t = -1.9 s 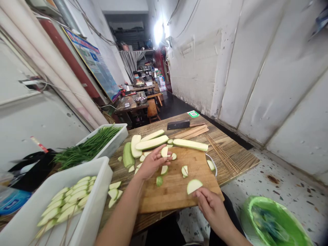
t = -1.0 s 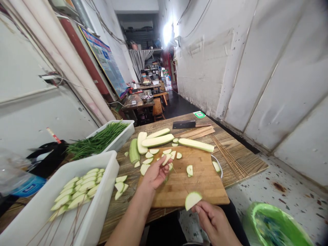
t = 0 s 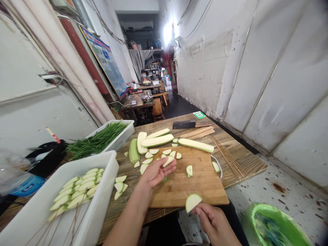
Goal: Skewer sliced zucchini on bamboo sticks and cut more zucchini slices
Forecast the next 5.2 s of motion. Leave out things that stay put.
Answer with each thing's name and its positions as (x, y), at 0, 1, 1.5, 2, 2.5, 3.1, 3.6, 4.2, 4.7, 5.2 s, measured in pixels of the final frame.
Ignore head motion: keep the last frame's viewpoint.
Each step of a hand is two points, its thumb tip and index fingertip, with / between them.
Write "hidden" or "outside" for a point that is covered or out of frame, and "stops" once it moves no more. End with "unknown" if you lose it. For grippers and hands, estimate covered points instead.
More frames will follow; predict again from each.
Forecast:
bamboo skewer: (182, 186) (186, 186) (187, 187) (187, 189) (187, 188) (190, 188) (198, 184) (204, 181) (199, 185) (184, 181)
large half-moon zucchini slice: (193, 202) (193, 202) (194, 205) (194, 207) (194, 206) (196, 201) (199, 189) (206, 186) (201, 191) (194, 198)
half-moon zucchini slice: (168, 161) (176, 161) (177, 163) (178, 163) (179, 164) (184, 169) (195, 179) (202, 177) (197, 181) (188, 189)
left hand: (168, 158)/(169, 157) (174, 159)/(178, 155) (174, 160)/(178, 156) (175, 161)/(179, 158) (177, 162)/(180, 159) (181, 167)/(185, 165) (188, 173)/(191, 168) (175, 158)/(173, 153) (173, 158)/(172, 155) (171, 156)/(173, 155)
right hand: (196, 208)/(194, 219) (195, 209)/(190, 217) (195, 213)/(189, 222) (196, 213)/(190, 222) (195, 212)/(189, 221) (197, 207)/(193, 217) (201, 196)/(198, 205) (208, 193)/(203, 199) (204, 197)/(200, 205) (197, 205)/(194, 215)

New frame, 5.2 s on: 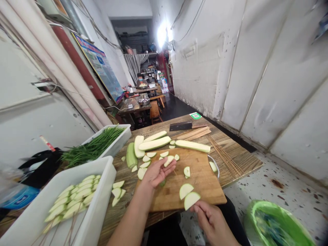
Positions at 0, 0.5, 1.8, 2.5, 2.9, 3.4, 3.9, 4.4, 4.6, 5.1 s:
bamboo skewer: (182, 183) (181, 182) (184, 183) (184, 182) (184, 183) (185, 182) (188, 181) (192, 180) (198, 176) (201, 178)
large half-moon zucchini slice: (192, 200) (193, 201) (196, 202) (192, 201) (192, 200) (192, 200) (193, 195) (194, 184) (200, 181) (204, 182)
half-moon zucchini slice: (186, 191) (187, 192) (190, 192) (187, 190) (187, 191) (187, 190) (188, 185) (191, 176) (197, 173) (200, 174)
half-moon zucchini slice: (169, 161) (168, 161) (171, 160) (175, 161) (176, 163) (178, 163) (182, 166) (189, 168) (193, 165) (196, 166)
left hand: (168, 159)/(170, 158) (168, 158)/(170, 157) (172, 158)/(174, 157) (173, 155)/(178, 156) (174, 159)/(177, 157) (176, 160)/(178, 159) (180, 163)/(182, 163) (188, 164)/(192, 165) (174, 156)/(174, 152) (167, 156)/(168, 153)
right hand: (195, 206)/(192, 216) (196, 207)/(194, 218) (199, 208)/(196, 219) (194, 207)/(189, 215) (193, 207)/(189, 214) (193, 206)/(189, 213) (194, 200)/(192, 211) (197, 190)/(193, 196) (201, 187)/(197, 191) (207, 190)/(202, 193)

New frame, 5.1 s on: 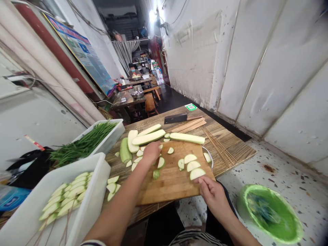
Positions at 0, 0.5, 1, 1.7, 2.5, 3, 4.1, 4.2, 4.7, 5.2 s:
bamboo skewer: (195, 169) (199, 170) (201, 171) (196, 180) (185, 184) (184, 186) (183, 182) stops
large half-moon zucchini slice: (197, 174) (202, 174) (203, 175) (199, 187) (193, 197) (192, 199) (191, 196) stops
half-moon zucchini slice: (193, 165) (198, 166) (199, 167) (195, 178) (187, 188) (186, 190) (185, 186) stops
half-moon zucchini slice: (190, 159) (194, 159) (196, 160) (191, 170) (182, 180) (181, 181) (180, 178) (180, 178) (180, 179) (179, 177)
small zucchini slice: (181, 164) (181, 164) (181, 164) (171, 160) (169, 159) (167, 157) (169, 157) stops
left hand: (161, 150)/(163, 146) (163, 151)/(167, 148) (171, 162)/(172, 157) (173, 167)/(174, 155) (168, 159)/(168, 155) (165, 158)/(167, 153) (168, 156)/(169, 154) stops
right hand: (200, 181)/(195, 184) (204, 181)/(199, 184) (205, 181)/(202, 185) (202, 193)/(199, 201) (196, 204)/(193, 213) (195, 205)/(192, 215) (194, 203)/(191, 212) (193, 203)/(190, 213) (193, 205)/(189, 214) (190, 204)/(186, 212)

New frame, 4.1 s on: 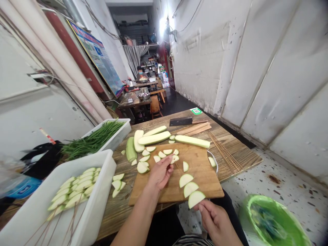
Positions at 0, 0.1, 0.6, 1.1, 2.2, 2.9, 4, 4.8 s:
bamboo skewer: (188, 184) (188, 185) (187, 186) (187, 184) (186, 188) (194, 183) (192, 192) (191, 195)
large half-moon zucchini slice: (196, 199) (196, 199) (195, 201) (194, 198) (191, 202) (198, 193) (194, 198) (196, 206)
half-moon zucchini slice: (190, 189) (190, 189) (190, 191) (189, 188) (187, 192) (194, 183) (190, 187) (191, 195)
half-moon zucchini slice: (186, 180) (185, 180) (185, 181) (185, 178) (183, 182) (190, 174) (188, 177) (186, 184)
small zucchini slice: (175, 159) (175, 159) (175, 159) (176, 159) (177, 164) (187, 166) (183, 169) (131, 161)
left hand: (174, 157)/(175, 155) (174, 157)/(175, 155) (174, 157)/(175, 155) (173, 155)/(176, 155) (177, 161)/(181, 161) (172, 160)/(176, 156) (188, 169)/(192, 172) (134, 161)/(139, 161)
right hand: (199, 206)/(195, 215) (199, 206)/(195, 215) (198, 207)/(193, 217) (195, 206)/(190, 214) (193, 208)/(187, 216) (200, 200)/(195, 204) (197, 207)/(192, 214) (199, 216)/(194, 223)

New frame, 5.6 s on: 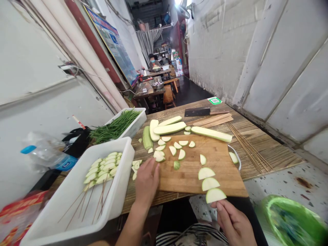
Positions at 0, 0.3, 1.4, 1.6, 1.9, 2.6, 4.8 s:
bamboo skewer: (211, 184) (221, 183) (212, 192) (210, 190) (205, 185) (208, 176) (216, 198)
large half-moon zucchini slice: (215, 195) (226, 195) (216, 201) (214, 201) (214, 208) (217, 201) (211, 185)
half-moon zucchini slice: (210, 184) (221, 182) (211, 189) (209, 188) (208, 195) (212, 186) (207, 174)
half-moon zucchini slice: (206, 173) (217, 172) (207, 177) (205, 176) (199, 171) (203, 165) (203, 165)
left hand: (158, 168)/(158, 159) (177, 170)/(179, 162) (212, 176)/(217, 181) (209, 175)/(213, 181) (204, 170)/(206, 174) (214, 186)/(221, 193) (174, 165)/(178, 158)
right hand: (217, 207)/(212, 209) (226, 207)/(220, 208) (220, 212)/(215, 219) (218, 213)/(212, 216) (219, 222)/(212, 224) (219, 212)/(214, 220) (221, 212)/(215, 216)

